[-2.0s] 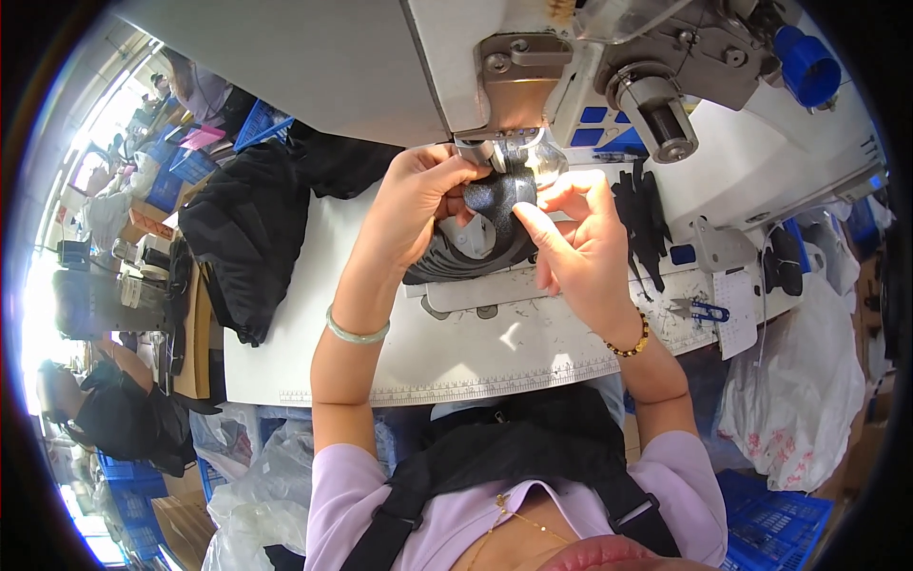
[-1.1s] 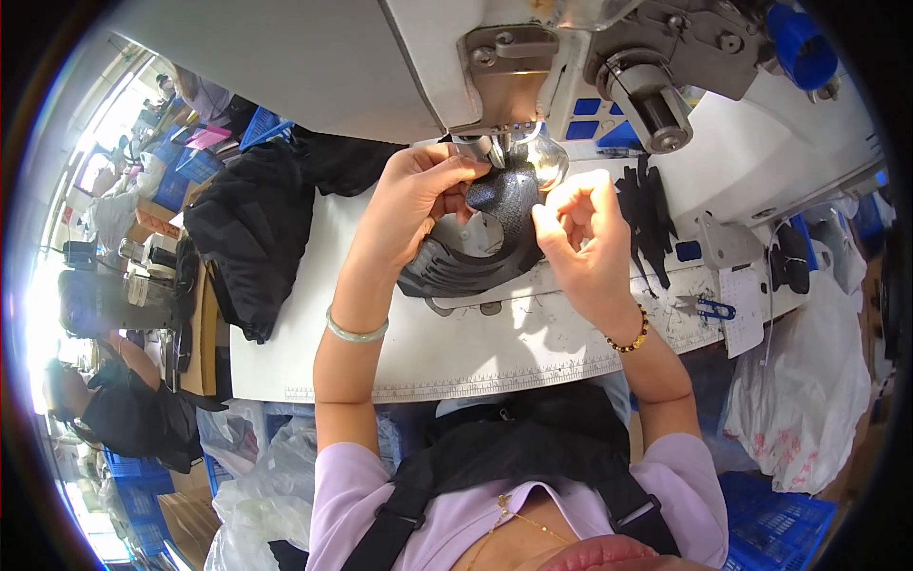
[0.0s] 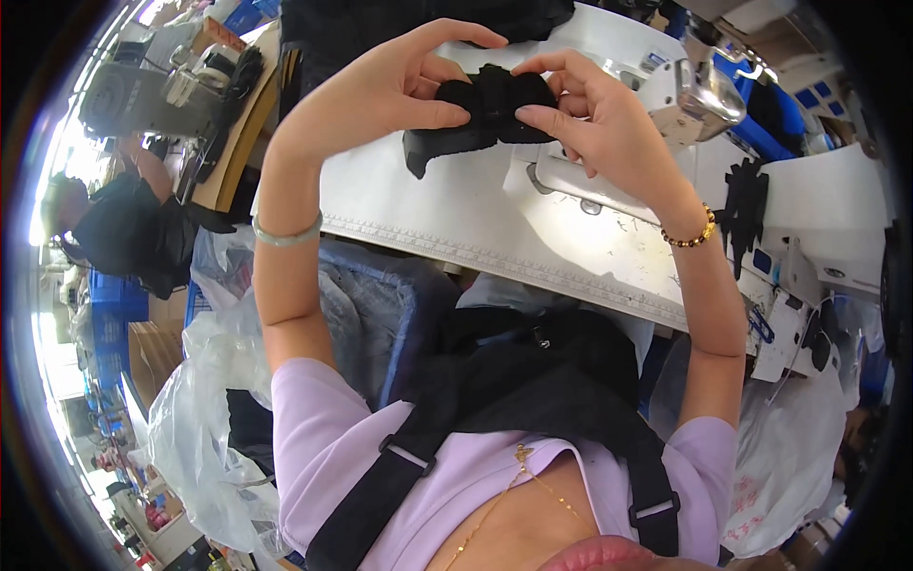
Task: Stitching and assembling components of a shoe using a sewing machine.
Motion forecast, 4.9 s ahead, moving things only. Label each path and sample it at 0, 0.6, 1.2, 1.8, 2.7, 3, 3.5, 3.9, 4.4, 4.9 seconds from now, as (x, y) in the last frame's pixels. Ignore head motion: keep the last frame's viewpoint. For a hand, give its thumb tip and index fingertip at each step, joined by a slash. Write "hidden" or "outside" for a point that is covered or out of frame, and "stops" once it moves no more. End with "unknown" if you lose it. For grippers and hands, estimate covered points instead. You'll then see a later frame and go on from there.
black shoe upper: (478, 117) (487, 133) (437, 150) (330, 97) hidden hidden hidden hidden hidden hidden
black shoe upper: hidden hidden hidden hidden outside outside outside (663, 89) (675, 111) (654, 115)
left hand: (465, 120)/(496, 71) (478, 113)/(487, 67) (374, 139)/(399, 135) (278, 88)/(287, 88) outside outside outside (635, 42)/(620, 40) (664, 48)/(662, 61) (606, 140)/(614, 122)
right hand: (524, 124)/(523, 77) (539, 184)/(508, 172) (475, 260)/(455, 249) (323, 189)/(326, 178) (540, 204)/(528, 193) (538, 201)/(526, 192) (576, 158)/(590, 98) (665, 129)/(645, 148) (683, 127)/(661, 127) (685, 231)/(697, 240)

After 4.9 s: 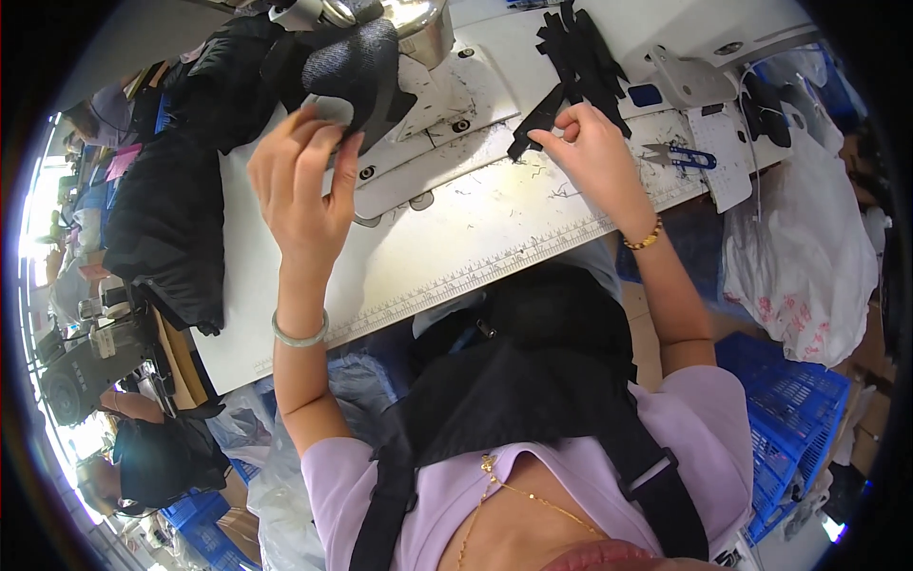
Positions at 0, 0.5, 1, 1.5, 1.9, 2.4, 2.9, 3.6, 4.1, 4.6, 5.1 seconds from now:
black shoe upper: (349, 74) (349, 74) (349, 74) (349, 74) (349, 74) (349, 74) (349, 74) (349, 74) (379, 88) stops
short black webbing strip: (534, 126) (520, 154) (506, 162) (496, 166) (478, 148) (461, 153) (444, 159) (312, 90) (366, 53) stops
left hand: (369, 147)/(351, 132) (484, 171)/(507, 139) (492, 158)/(492, 138) (482, 155)/(479, 138) (462, 150)/(457, 139) (431, 162)/(432, 161) (415, 168)/(417, 163) (275, 102)/(297, 101) (340, 57)/(351, 70) (335, 56)/(346, 64) (337, 46)/(353, 66)
right hand: (542, 134)/(563, 131) (519, 185)/(525, 184) (513, 162)/(513, 147) (498, 154)/(504, 150) (490, 162)/(497, 132) (485, 181)/(465, 133) (468, 177)/(460, 139) (408, 110)/(444, 66) (408, 81)/(439, 52) (410, 87)/(388, 49) (405, 91)/(387, 49)

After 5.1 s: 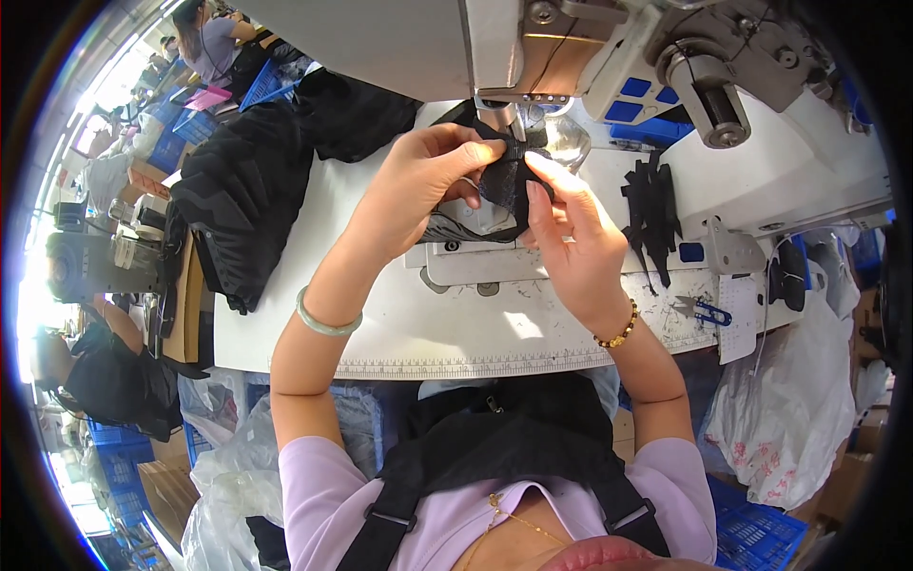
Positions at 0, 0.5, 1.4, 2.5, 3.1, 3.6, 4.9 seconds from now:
black shoe upper: (496, 186) (494, 187) (498, 199) (497, 200) (388, 249) (343, 265) (312, 288)
left hand: (492, 138)/(494, 159) (495, 137)/(496, 150) (493, 121)/(493, 138) (486, 106)/(492, 128) (396, 229)/(378, 223) (335, 262)/(339, 216) (265, 295)/(265, 274)
right hand: (526, 200)/(530, 162) (526, 199)/(531, 159) (539, 188)/(567, 157) (542, 194)/(575, 180) (480, 223)/(467, 152) (369, 247)/(354, 232) (380, 394)/(363, 393)

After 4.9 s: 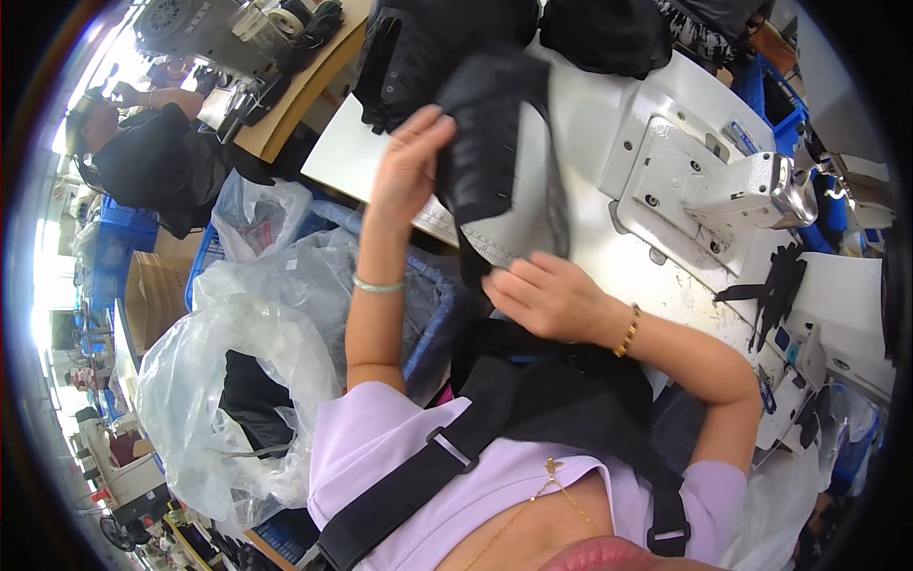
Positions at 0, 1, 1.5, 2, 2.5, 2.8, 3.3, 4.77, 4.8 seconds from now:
black shoe upper: hidden (626, 26) (636, 21) (745, 178) (766, 195) (763, 203) stops
left hand: (439, 125)/(446, 106) (574, 12)/outside outside (731, 130)/(714, 97) (758, 132)/(757, 144) (741, 116)/(737, 108) (693, 193)/(711, 193) (733, 291)/(750, 284) (731, 294)/(748, 284)
right hand: (509, 294)/(493, 284) (553, 230)/(541, 213) (608, 240)/(602, 228) (737, 209)/(710, 207) (769, 213)/(753, 213) (762, 238)/(757, 223) (740, 291)/(744, 281) (747, 309)/(749, 302) (746, 308)/(749, 301)

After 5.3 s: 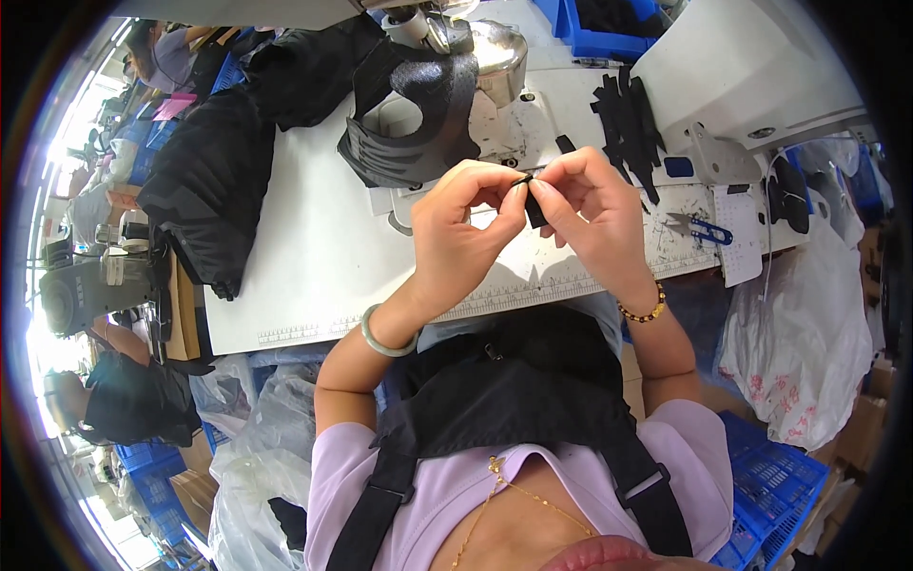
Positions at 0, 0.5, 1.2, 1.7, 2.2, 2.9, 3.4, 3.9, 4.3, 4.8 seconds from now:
short black webbing strip: (532, 201) (494, 185) (474, 162) (466, 161) (404, 58) (441, 73) (441, 74) (447, 74) stops
left hand: (517, 193)/(518, 178) (475, 186)/(476, 182) (451, 163)/(462, 166) (445, 164)/(455, 166) (385, 60)/(393, 65) (420, 73)/(418, 84) (422, 74)/(419, 84) (425, 77)/(424, 85) (427, 66)/(437, 80) (430, 64)/(444, 73)
right hand: (537, 193)/(544, 186) (517, 186)/(509, 157) (501, 182)/(490, 141) (496, 177)/(486, 142) (475, 93)/(521, 92) (483, 120)/(475, 77) (482, 129)/(465, 83) (484, 132)/(467, 85) (480, 131)/(463, 82) (481, 123)/(470, 80)

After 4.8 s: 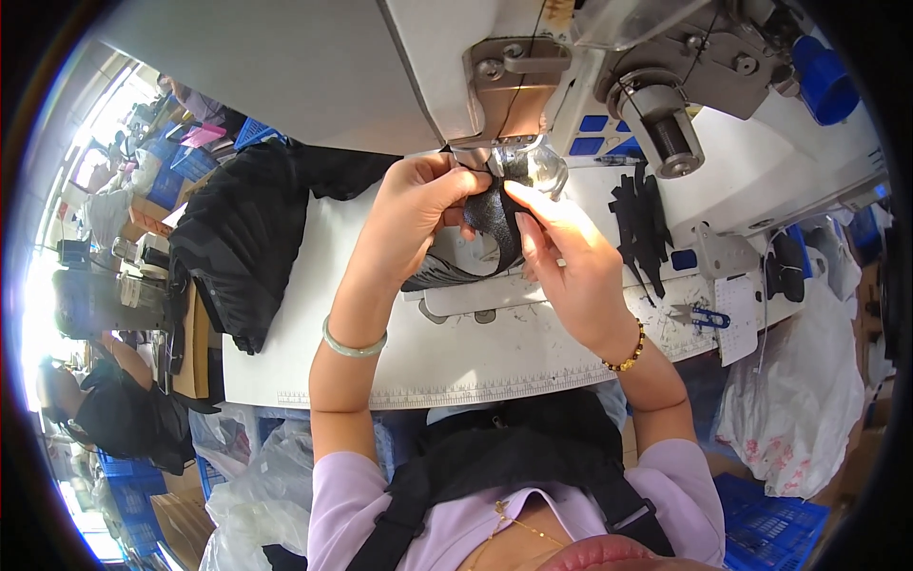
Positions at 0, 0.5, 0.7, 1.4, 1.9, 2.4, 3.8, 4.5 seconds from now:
black shoe upper: (485, 228) (489, 231) (489, 236) (495, 252) (487, 243) (362, 311) (359, 330) (341, 342)
left hand: (480, 173)/(491, 182) (475, 165)/(486, 177) (475, 153)/(480, 172) (478, 169)/(487, 178) (472, 148)/(472, 166) (366, 312)/(377, 280) (362, 327)/(354, 287) (372, 373)/(394, 367)
right hand: (521, 234)/(515, 193) (522, 223)/(542, 207) (528, 217)/(552, 203) (538, 224)/(563, 214) (536, 213)/(570, 206) (408, 312)/(383, 260) (417, 352)/(387, 357) (388, 354)/(382, 344)

